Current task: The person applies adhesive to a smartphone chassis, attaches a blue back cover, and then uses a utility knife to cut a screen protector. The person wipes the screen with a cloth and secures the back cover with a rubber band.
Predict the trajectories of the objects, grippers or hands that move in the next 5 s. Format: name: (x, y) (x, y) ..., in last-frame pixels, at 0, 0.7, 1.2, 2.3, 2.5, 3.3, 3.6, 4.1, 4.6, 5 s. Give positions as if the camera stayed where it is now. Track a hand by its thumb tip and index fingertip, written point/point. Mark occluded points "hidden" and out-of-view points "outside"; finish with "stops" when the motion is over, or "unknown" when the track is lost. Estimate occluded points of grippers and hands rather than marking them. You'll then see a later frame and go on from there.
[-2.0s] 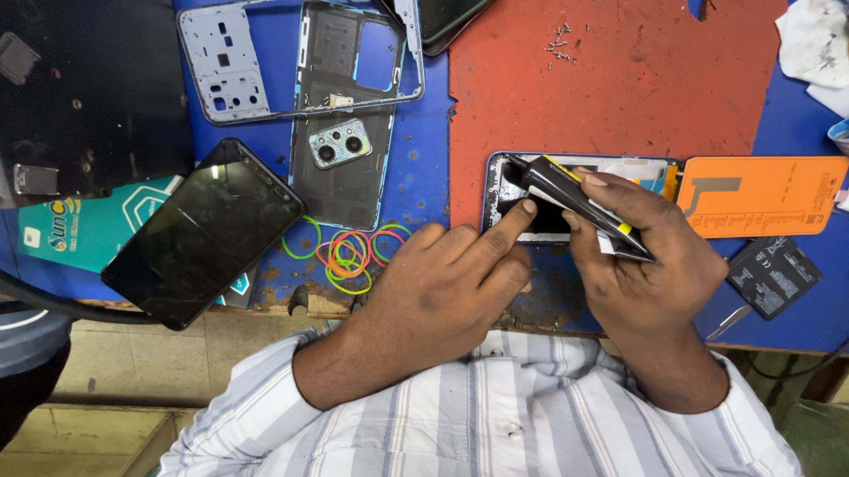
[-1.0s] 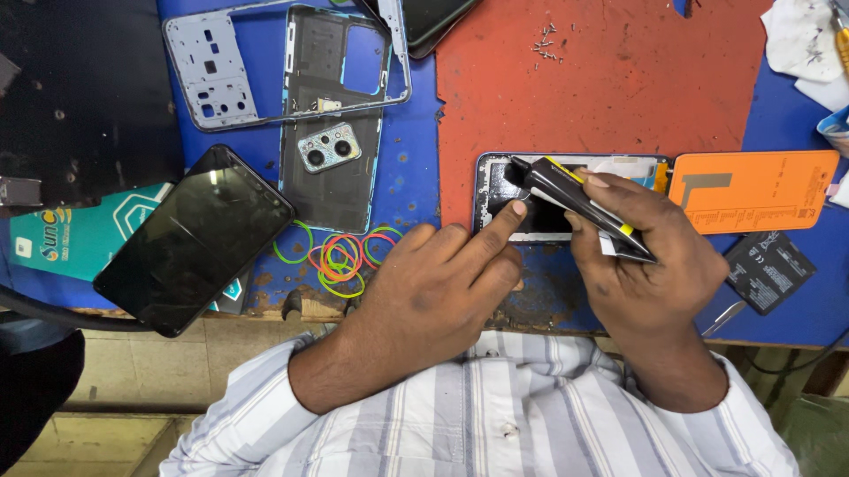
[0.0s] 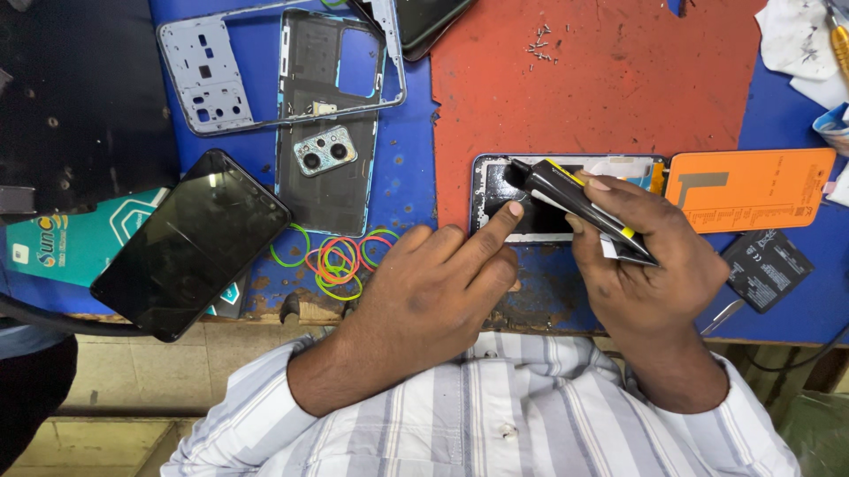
black and white glue tube: (585, 207) (587, 206) (604, 206) (621, 213) (615, 213) (622, 214) (635, 216) (656, 219) (677, 219) (680, 222)
right hand: (570, 203)/(599, 184) (572, 203)/(605, 187) (597, 205)/(621, 184) (612, 210)/(639, 190) (609, 211)/(636, 191) (618, 212)/(642, 190) (626, 213)/(653, 195) (644, 210)/(676, 198) (666, 204)/(698, 202) (669, 208)/(702, 201)

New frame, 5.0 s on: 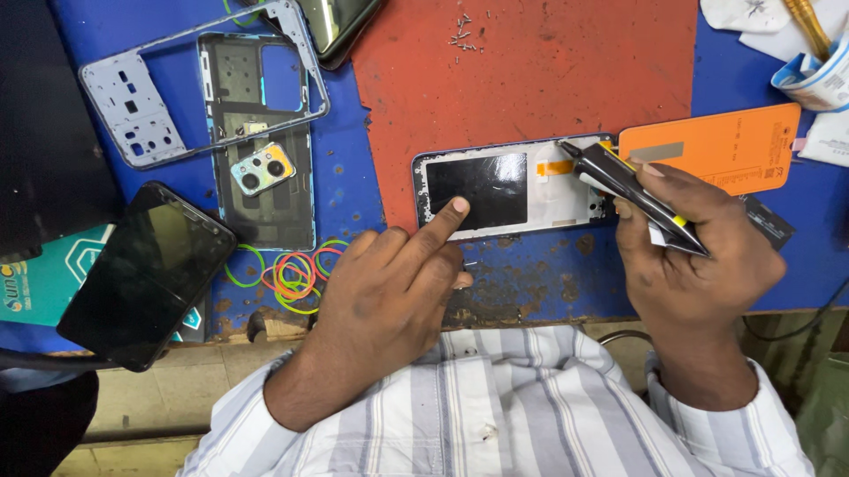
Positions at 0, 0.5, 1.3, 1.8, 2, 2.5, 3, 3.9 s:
black and white glue tube: (638, 196) (654, 197) (670, 194) (677, 196) (671, 202) (548, 204) (503, 195) (506, 212)
left hand: (466, 275)/(446, 264) (463, 275)/(446, 264) (462, 277)/(444, 263) (462, 277)/(445, 264) (463, 276)/(447, 265) (457, 290)/(433, 283) (439, 307)/(411, 299) (441, 306)/(412, 300)
right hand: (626, 183)/(658, 172) (641, 181)/(673, 178) (653, 186)/(690, 179) (663, 199)/(706, 183) (664, 205)/(698, 191) (539, 207)/(564, 183) (495, 204)/(510, 171) (503, 219)/(515, 196)

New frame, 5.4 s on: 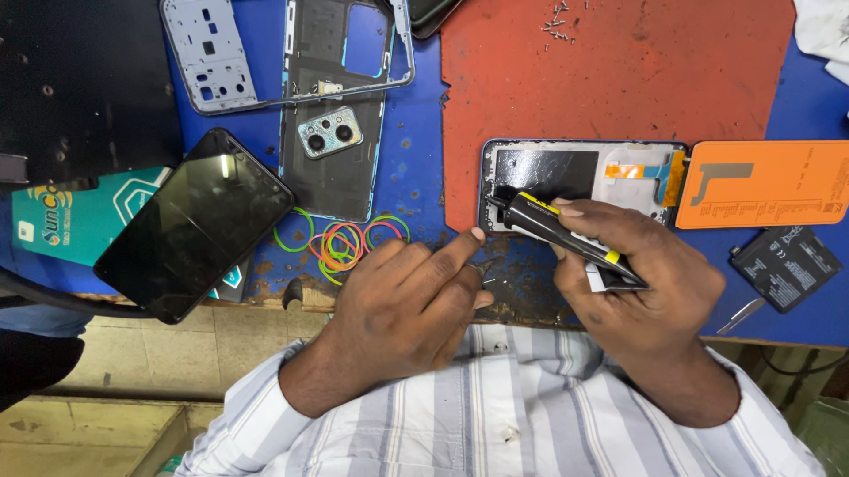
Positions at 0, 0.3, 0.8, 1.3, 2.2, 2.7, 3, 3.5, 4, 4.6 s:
black and white glue tube: (569, 236) (568, 244) (569, 251) (569, 253) (595, 215) (622, 208) (608, 207) (613, 209) (618, 208) (635, 208)
small black glue cap: hidden hidden (456, 282) (475, 249) (486, 242) stops
left hand: (487, 297)/(459, 290) (487, 297)/(459, 289) (472, 284)/(454, 270) (488, 252)/(472, 238) (495, 245)/(481, 230) stops
right hand: (559, 244)/(578, 215) (559, 249)/(575, 220) (563, 256)/(574, 228) (559, 262)/(575, 234) (595, 235)/(586, 193) (611, 222)/(602, 185) (604, 222)/(595, 186) (609, 224)/(601, 187) (611, 220)/(603, 183) (628, 220)/(621, 184)

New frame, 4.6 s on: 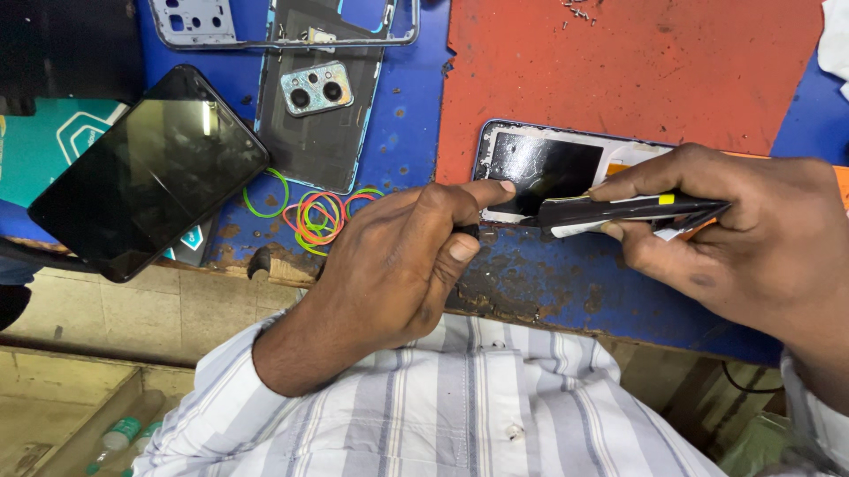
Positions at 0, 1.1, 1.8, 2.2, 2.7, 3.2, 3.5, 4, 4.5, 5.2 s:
black and white glue tube: (629, 212) (678, 227) (724, 240) (752, 248) (805, 263) outside outside outside outside (778, 233)
replacement phone display with orange backing: (783, 196) (783, 196) (783, 196) (783, 196) (783, 196) (783, 196) (783, 196) (810, 220) (653, 194) (582, 188)
small black glue cap: (467, 231) (468, 232) (471, 232) (471, 233) (473, 244) (564, 157) (616, 106) (700, 24) hidden hidden
left hand: (476, 232)/(464, 220) (475, 231)/(463, 221) (476, 230)/(463, 222) (475, 229)/(457, 220) (473, 237)/(462, 222) (617, 78)/(628, 72) (657, 71)/(669, 48) (716, 225)/outside (674, 294)/(713, 106) (643, 275)/(651, 99)
right hand: (620, 224)/(617, 186) (666, 242)/(661, 211) (716, 254)/(716, 225) (738, 263)/(739, 230) (754, 265)/(757, 234) (845, 310)/outside outside outside (815, 283)/outside (750, 240)/outside

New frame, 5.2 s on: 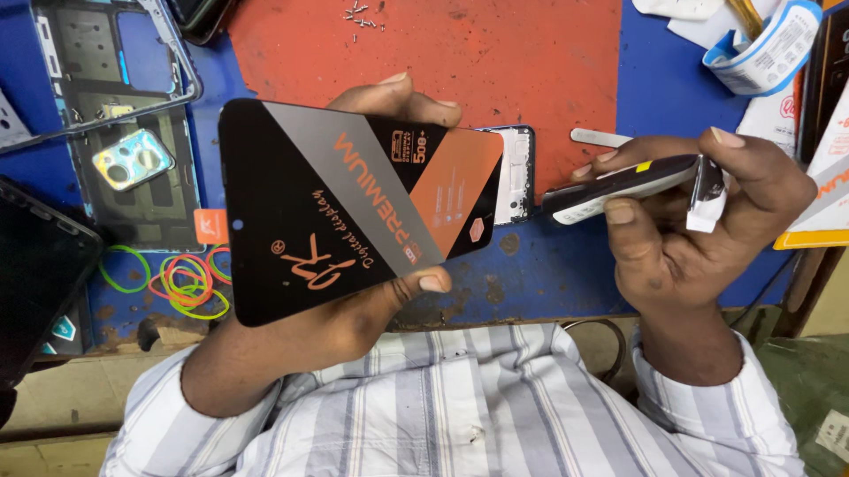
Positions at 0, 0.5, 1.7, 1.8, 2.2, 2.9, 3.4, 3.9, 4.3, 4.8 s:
black and white glue tube: (626, 187) (629, 174) (634, 154) (632, 151) (635, 140) (634, 143) (636, 130) (643, 115) (645, 104) (648, 87)
right hand: (609, 198)/(712, 149) (612, 191)/(715, 138) (616, 168)/(717, 121) (618, 166)/(720, 118) (620, 157)/(722, 109) (620, 160)/(718, 109) (620, 151)/(725, 96) (622, 140)/(732, 84) (627, 129)/(738, 71) (630, 120)/(745, 58)

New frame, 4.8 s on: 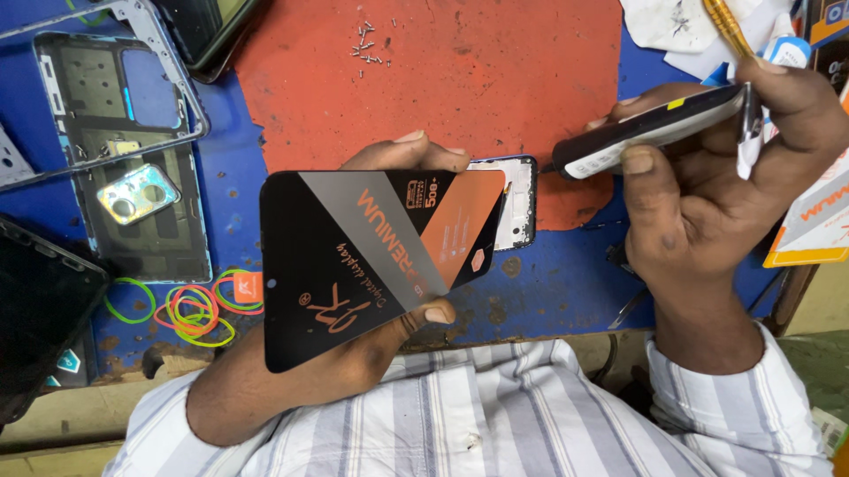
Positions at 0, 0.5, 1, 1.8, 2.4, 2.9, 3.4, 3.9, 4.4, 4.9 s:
black and white glue tube: (650, 130) (650, 135) (655, 134) (647, 158) (658, 156) (650, 63) stops
replacement phone display with orange backing: (377, 254) (377, 255) (375, 255) (373, 255) (376, 248) (409, 232) (444, 248) (677, 188) (663, 209) (707, 246)
left hand: (467, 310)/(410, 152) (469, 312)/(415, 145) (465, 305)/(412, 143) (468, 307)/(417, 144) (458, 305)/(403, 151) (461, 297)/(423, 151) (497, 307)/(456, 181) (161, 301)/(146, 320) (209, 310)/(202, 286) (495, 217)/(496, 125)
right hand: (630, 151)/(741, 103) (628, 148)/(740, 106) (628, 147)/(742, 113) (625, 170)/(724, 133) (640, 170)/(727, 104) (661, 51)/outside (534, 288)/(563, 193) (558, 266)/(631, 142) (541, 274)/(619, 163) (546, 298)/(651, 160)

